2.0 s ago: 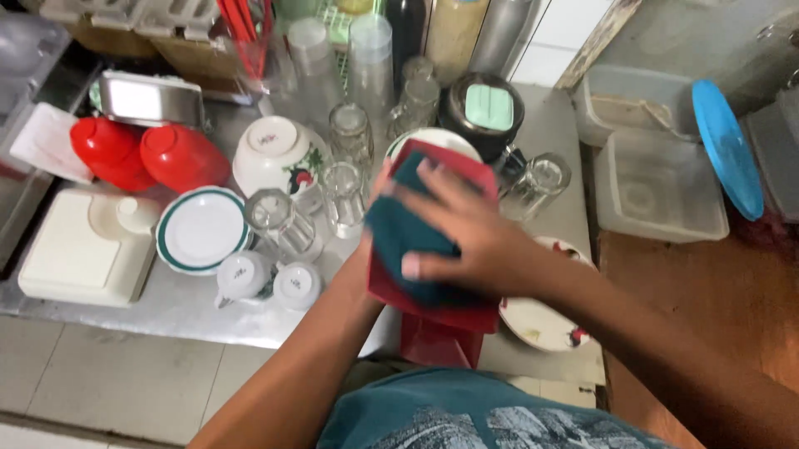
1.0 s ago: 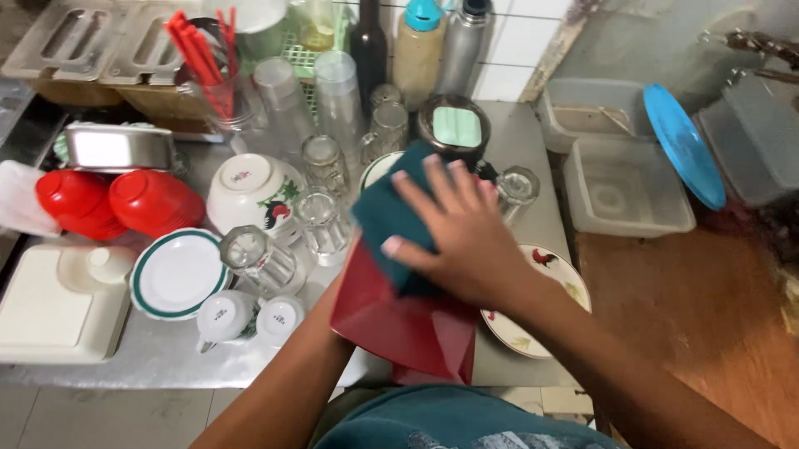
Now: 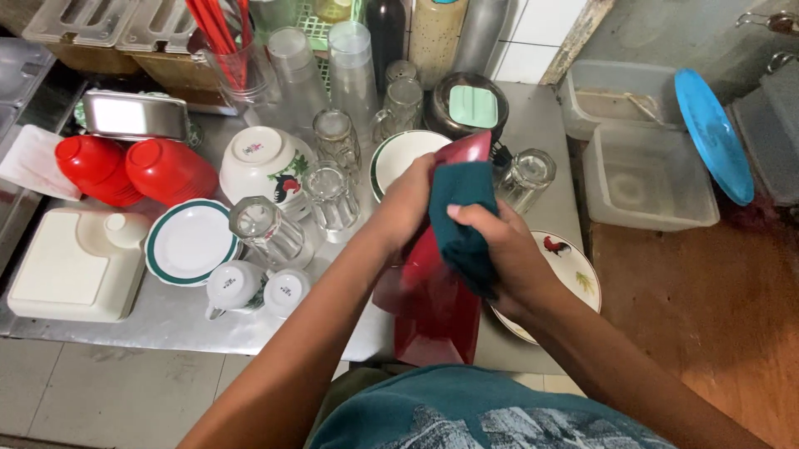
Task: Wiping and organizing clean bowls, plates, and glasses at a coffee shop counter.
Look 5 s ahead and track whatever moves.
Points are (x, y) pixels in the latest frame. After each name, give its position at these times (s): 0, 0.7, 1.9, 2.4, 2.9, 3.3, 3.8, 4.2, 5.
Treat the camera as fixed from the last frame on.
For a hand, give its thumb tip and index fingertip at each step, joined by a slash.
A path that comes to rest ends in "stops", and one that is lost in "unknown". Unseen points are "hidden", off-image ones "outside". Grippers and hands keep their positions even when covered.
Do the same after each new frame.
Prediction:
red rectangular dish: (439, 231) (438, 213) (436, 255) (430, 248) (426, 240) (406, 210) (411, 203) (444, 220) (420, 205)
dark teal cloth: (463, 222) (507, 193) (420, 214) (440, 206) (459, 196) (425, 236) (421, 235) (422, 230) (421, 223)
left hand: (430, 158)/(440, 163) (383, 190)/(427, 189) (405, 204)/(438, 206) (391, 192)/(429, 202) (383, 179)/(422, 189) (361, 158)/(408, 165) (368, 153)/(419, 161) (328, 151)/(431, 158) (364, 158)/(416, 160)
right hand: (459, 203)/(454, 201) (504, 187)/(501, 196) (419, 200)/(413, 157) (443, 189)/(445, 144) (449, 190)/(449, 161) (421, 238)/(420, 168) (408, 294)/(397, 209) (400, 248)/(393, 190) (416, 239)/(404, 180)

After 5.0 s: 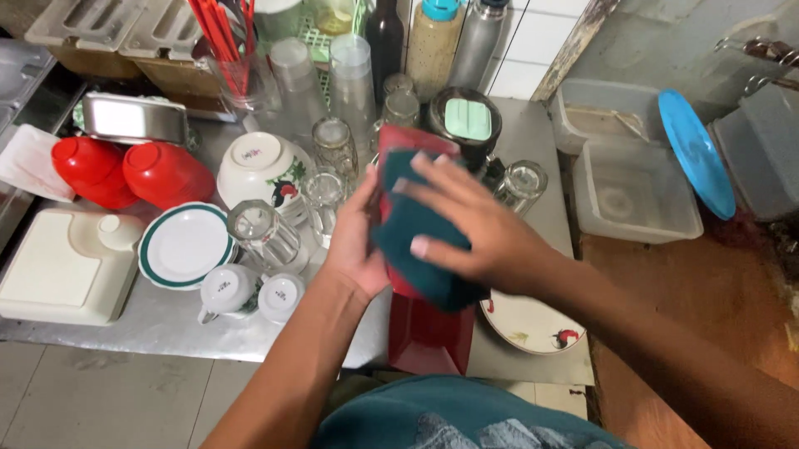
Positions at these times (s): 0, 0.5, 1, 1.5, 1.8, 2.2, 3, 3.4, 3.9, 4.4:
red rectangular dish: (422, 215) (435, 226) (418, 225) (426, 253) (427, 267) (418, 282) (416, 270) (408, 235) (387, 212) (422, 252)
dark teal cloth: (424, 231) (433, 223) (427, 251) (429, 191) (437, 192) (422, 231) (427, 223) (437, 218) (417, 251) (397, 201)
left hand: (370, 167)/(419, 171) (395, 188)/(427, 187) (380, 183)/(422, 189) (377, 196)/(416, 194) (386, 214)/(420, 212) (385, 216)/(418, 216) (381, 226)/(405, 226) (362, 201)/(396, 200) (339, 183)/(379, 174) (330, 178)/(420, 181)
right hand: (419, 246)/(408, 189) (419, 252)/(420, 177) (430, 240)/(430, 202) (410, 204)/(411, 152) (423, 180)/(425, 161) (425, 198)/(430, 170) (427, 202)/(428, 185) (434, 209)/(435, 178) (418, 258)/(414, 209) (383, 198)/(386, 165)

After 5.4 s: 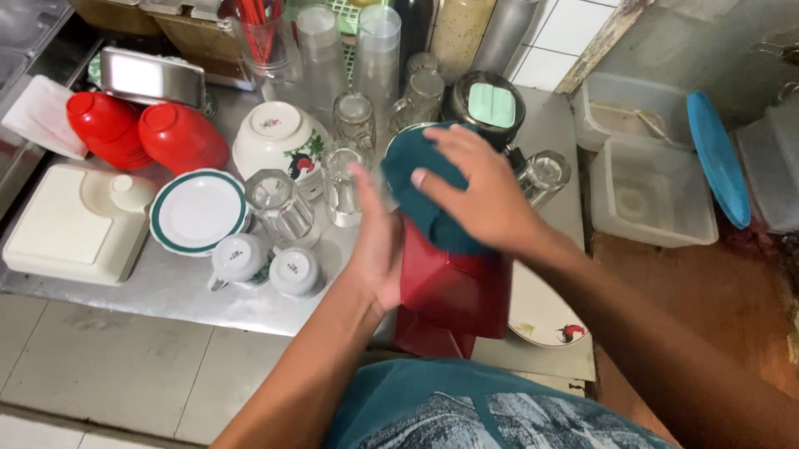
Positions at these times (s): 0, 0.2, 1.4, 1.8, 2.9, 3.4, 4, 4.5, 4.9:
red rectangular dish: (454, 242) (465, 233) (458, 233) (435, 220) (450, 228) (462, 213) (446, 234) (417, 240) (432, 156)
dark teal cloth: (432, 187) (480, 152) (446, 165) (455, 240) (431, 220) (507, 180) (514, 204) (503, 232) (505, 225)
left hand: (363, 159)/(459, 169) (423, 197)/(443, 185) (384, 159)/(445, 157) (372, 158)/(436, 155) (397, 158)/(440, 170) (424, 179)/(430, 165) (442, 186)/(451, 168) (430, 191)/(434, 146) (425, 202)/(405, 191)
right hand: (420, 180)/(422, 146) (471, 132)/(465, 139) (447, 172)/(447, 129) (444, 257)/(434, 202) (419, 233)/(435, 167) (484, 182)/(496, 169) (491, 204)/(504, 201) (485, 231)/(493, 232) (495, 212)/(493, 215)

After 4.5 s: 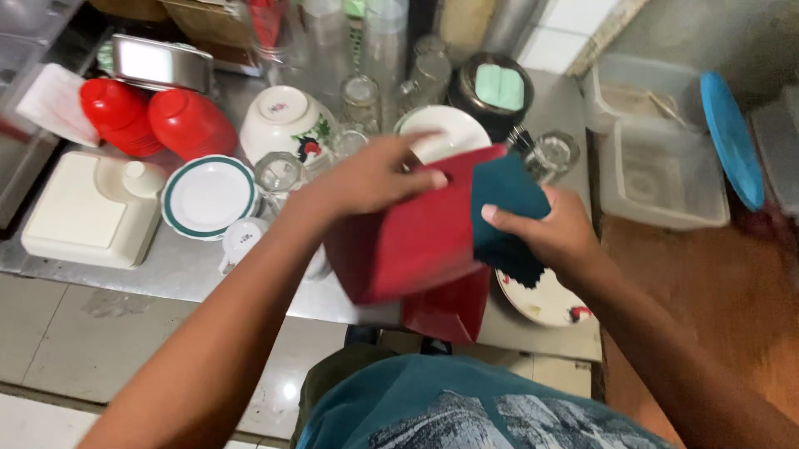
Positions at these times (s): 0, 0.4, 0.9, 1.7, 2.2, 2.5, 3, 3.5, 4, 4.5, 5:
red rectangular dish: (422, 224) (435, 141) (445, 162) (462, 204) (463, 211) (437, 213) (477, 175) (463, 219) (438, 210) (436, 221) (439, 208)
dark teal cloth: (508, 215) (510, 209) (514, 221) (529, 212) (529, 234) (526, 243) (528, 222) (521, 214) (523, 184) (570, 123) (474, 187)
left hand: (434, 174)/(438, 130) (429, 186)/(409, 177) (432, 193)/(438, 186) (433, 198)/(441, 191) (415, 214)/(423, 209) (394, 202)/(401, 192) (427, 129)/(440, 148) (434, 223)/(454, 180) (390, 152)/(455, 153) (386, 152)/(482, 166) (397, 156)/(454, 150)
right hand: (489, 214)/(497, 215) (500, 195)/(497, 199) (494, 216)/(500, 218) (520, 190)/(518, 199) (522, 218)/(518, 218) (509, 238)/(513, 234) (517, 209)/(514, 215) (507, 198)/(512, 206) (512, 168)/(517, 175) (536, 130)/(549, 120) (444, 226)/(449, 156)

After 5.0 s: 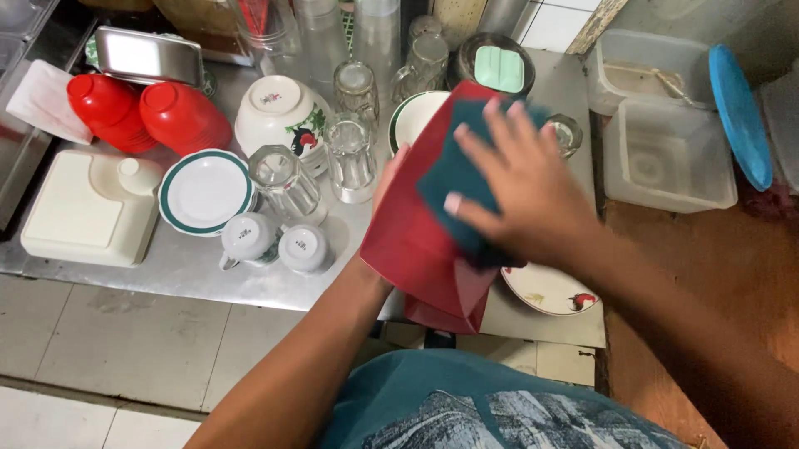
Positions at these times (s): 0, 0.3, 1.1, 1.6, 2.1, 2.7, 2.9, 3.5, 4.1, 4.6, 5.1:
red rectangular dish: (439, 202) (438, 186) (436, 200) (439, 201) (434, 224) (435, 211) (424, 199) (429, 204) (447, 201) stops
dark teal cloth: (474, 181) (435, 233) (434, 200) (437, 170) (455, 154) (471, 169) (440, 193) (424, 182) (469, 146) (442, 157) (471, 149)
left hand: (395, 149)/(454, 142) (379, 140)/(446, 133) (377, 158)/(438, 149) (380, 156)/(442, 146) (380, 164)/(430, 149) (381, 164)/(435, 156) (372, 155)/(432, 146) (369, 156)/(435, 147) (384, 148)/(452, 136) (393, 165)/(443, 145) (383, 147)/(454, 141)
right hand: (445, 221)/(448, 148) (428, 258)/(416, 193) (428, 219)/(428, 175) (425, 186)/(434, 134) (429, 171)/(437, 112) (445, 189)/(460, 129) (436, 201)/(444, 138) (428, 185)/(434, 119) (442, 175)/(457, 111) (417, 180)/(437, 106) (437, 174)/(460, 105)

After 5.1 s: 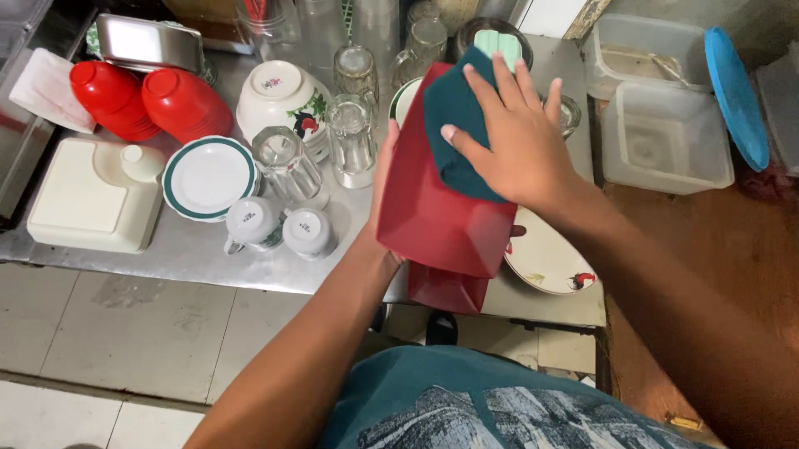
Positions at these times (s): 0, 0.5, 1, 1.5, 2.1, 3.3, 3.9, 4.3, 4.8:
red rectangular dish: (452, 175) (452, 185) (416, 177) (401, 190) (423, 199) (442, 211) (446, 186) (471, 155) (459, 211)
dark teal cloth: (471, 125) (451, 150) (394, 200) (403, 237) (455, 190) (437, 182) (475, 166) (520, 124) (500, 124)
left hand: (385, 125)/(454, 119) (388, 140)/(454, 137) (355, 128)/(422, 133) (346, 135)/(411, 139) (379, 151)/(428, 157) (478, 170)/(486, 154) (452, 127)/(468, 115) (492, 106)/(506, 67) (439, 111)/(490, 114)
right hand: (438, 150)/(459, 83) (434, 159)/(455, 107) (392, 215)/(394, 150) (393, 246)/(393, 199) (441, 219)/(446, 167) (441, 174)/(453, 127) (466, 167)/(471, 116) (527, 107)/(493, 114) (497, 119)/(495, 104)

